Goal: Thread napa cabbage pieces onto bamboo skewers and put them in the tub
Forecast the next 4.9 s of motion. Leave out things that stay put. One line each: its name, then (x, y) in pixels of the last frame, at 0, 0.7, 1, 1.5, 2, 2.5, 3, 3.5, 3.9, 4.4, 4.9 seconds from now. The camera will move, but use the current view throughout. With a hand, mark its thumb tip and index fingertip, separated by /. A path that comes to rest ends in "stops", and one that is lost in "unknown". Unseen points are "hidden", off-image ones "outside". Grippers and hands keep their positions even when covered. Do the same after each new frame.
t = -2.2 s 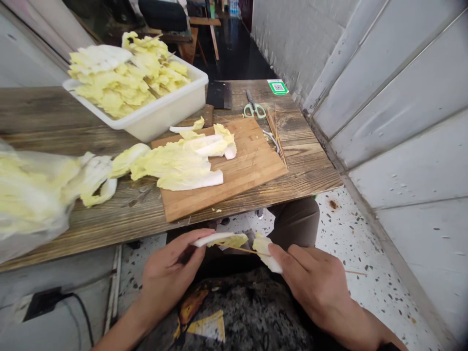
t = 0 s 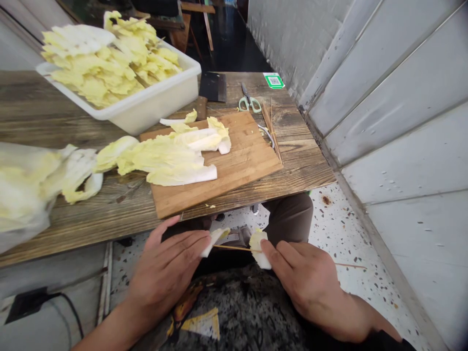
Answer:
bamboo skewer with cabbage: (262, 252) (257, 256) (249, 253) (245, 251) (247, 241) (260, 217) (262, 241) (262, 255) stops
small napa cabbage piece: (214, 240) (221, 247) (227, 249) (231, 249) (231, 243) (246, 224) (251, 239) (248, 253) stops
napa cabbage piece: (182, 175) (182, 175) (182, 175) (182, 175) (182, 175) (185, 175) (193, 228) (201, 236) (201, 235) (204, 236) (207, 238)
left hand: (200, 250)/(214, 244) (203, 255)/(220, 249) (212, 260)/(228, 251) (217, 259)/(235, 249) (220, 245)/(227, 222) (204, 169)/(220, 163) (176, 243)/(186, 228) (182, 262)/(199, 235) (183, 254)/(192, 233) (187, 254)/(200, 227) (186, 247)/(205, 235)
right hand: (280, 256)/(265, 244) (268, 256)/(258, 247) (258, 255)/(249, 245) (249, 256)/(241, 242) (251, 238)/(249, 241) (272, 222)/(263, 220) (284, 251)/(269, 232) (281, 261)/(266, 246) stops

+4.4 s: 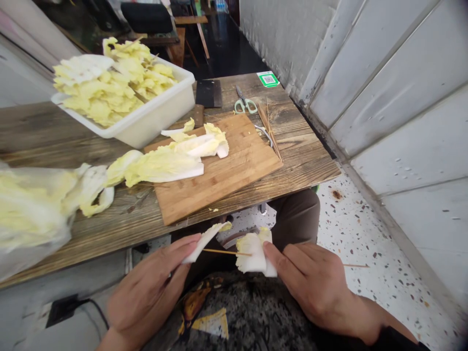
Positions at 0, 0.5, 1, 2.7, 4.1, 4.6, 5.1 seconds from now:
bamboo skewer with cabbage: (263, 254) (264, 255) (260, 253) (241, 251) (265, 222) (253, 243) (253, 240)
small napa cabbage piece: (249, 253) (250, 253) (249, 251) (232, 251) (259, 223) (251, 240) (252, 239)
napa cabbage piece: (205, 240) (209, 242) (218, 244) (222, 249) (246, 224) (231, 242) (234, 240)
napa cabbage piece: (168, 170) (168, 170) (168, 170) (168, 170) (180, 214) (212, 226) (212, 225)
left hand: (190, 258)/(201, 232) (189, 251)/(206, 238) (201, 256)/(209, 243) (202, 281)/(227, 260) (165, 224)/(174, 208) (188, 248)/(199, 232) (191, 247)/(201, 228)
right hand: (280, 262)/(266, 246) (279, 262)/(266, 248) (278, 259)/(265, 246) (248, 256)/(240, 245) (287, 232)/(274, 221) (278, 250)/(261, 233) (277, 250)/(263, 233)

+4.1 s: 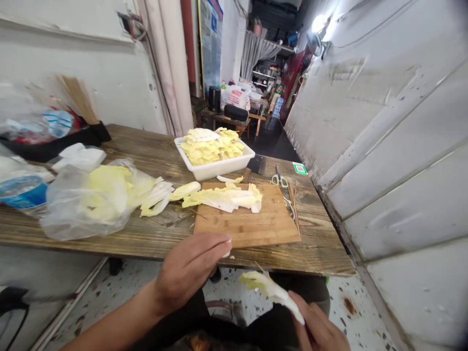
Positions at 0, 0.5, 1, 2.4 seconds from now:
bamboo skewer with cabbage: (276, 291) (268, 305) (269, 302) (274, 315)
small napa cabbage piece: (271, 289) (267, 301) (268, 300) (272, 311)
napa cabbage piece: (260, 284) (251, 294) (254, 293) (257, 305)
napa cabbage piece: (225, 248) (231, 270) (232, 269) (240, 281)
left hand: (213, 251)/(230, 242) (207, 284)/(220, 272) (210, 283)/(221, 269) (221, 292)/(233, 294)
right hand: (297, 313)/(286, 293) (290, 323)/(277, 298) (291, 322)/(278, 299) (292, 331)/(279, 312)

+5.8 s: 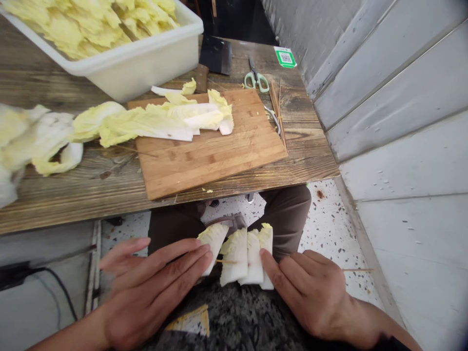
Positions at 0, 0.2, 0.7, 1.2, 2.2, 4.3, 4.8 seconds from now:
bamboo skewer with cabbage: (254, 260) (253, 259) (242, 244) (239, 236) (232, 165) outside outside
small napa cabbage piece: (253, 257) (253, 255) (242, 244) (243, 235) (235, 175) outside outside
napa cabbage piece: (235, 257) (235, 256) (228, 247) (228, 236) (228, 160) outside outside
napa cabbage piece: (212, 240) (213, 240) (216, 240) (212, 228) (223, 141) outside outside
right hand: (280, 276)/(262, 253) (278, 276)/(260, 253) (263, 250)/(251, 236) (269, 250)/(255, 229) (251, 209)/(244, 181) outside (286, 122)/(290, 118)

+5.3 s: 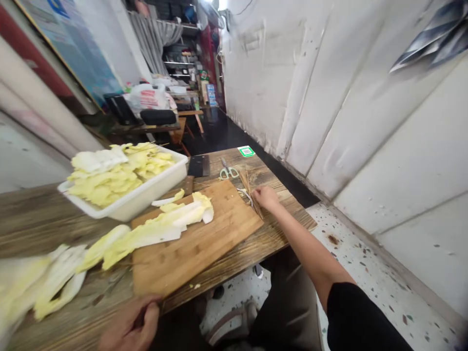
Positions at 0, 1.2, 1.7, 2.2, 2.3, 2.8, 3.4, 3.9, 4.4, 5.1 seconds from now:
napa cabbage piece with torn stem: (145, 237) (142, 236) (153, 307) (176, 349) (176, 344) outside outside outside outside (161, 268)
bamboo skewer: (250, 191) (231, 232) (212, 295) outside outside (205, 312) outside (224, 346) (228, 340) (229, 308)
small white cabbage stem scrap: hidden hidden hidden hidden (206, 334) (222, 230) stops
left hand: (148, 303)/(155, 300) (161, 237)/(166, 220) (129, 320)/(155, 297) outside/(186, 325) outside/(181, 330) outside/(158, 343) outside outside outside/(165, 341) (152, 268)/(149, 273)
right hand: (252, 196)/(255, 192) (236, 239)/(226, 231) (247, 300)/(228, 287) outside/(187, 346) (202, 345)/(196, 339) (233, 300)/(217, 291) outside/(239, 340) outside/(240, 336) (269, 339)/(244, 329) (265, 315)/(247, 307)

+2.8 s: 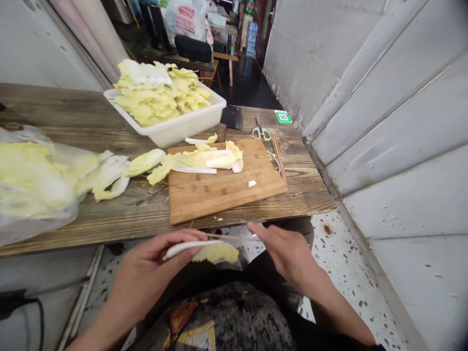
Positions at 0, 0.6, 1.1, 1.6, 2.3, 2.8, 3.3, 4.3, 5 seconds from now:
napa cabbage piece with torn stem: (205, 252) (198, 254) (201, 254) (204, 252) (203, 192) (207, 193) stops
long napa cabbage piece: (201, 158) (201, 158) (201, 158) (201, 158) (201, 158) (201, 158) (211, 150) (184, 168) (211, 253)
bamboo skewer: (238, 237) (252, 267) (253, 264) (255, 262) (257, 242) (258, 231) (257, 236) (255, 229) (247, 280)
left hand: (195, 248)/(198, 245) (174, 268)/(201, 244) (179, 268)/(203, 245) (190, 258)/(202, 245) (190, 191)/(186, 195) (213, 160)/(207, 166) (203, 154)/(202, 155) (186, 170)/(195, 169) (177, 276)/(207, 256)
right hand: (264, 236)/(249, 226) (289, 279)/(268, 265) (287, 278)/(267, 262) (292, 272)/(270, 259) (289, 256)/(272, 246) (286, 246)/(270, 236) (282, 248)/(267, 239) (276, 244)/(264, 231) (271, 289)/(249, 272)

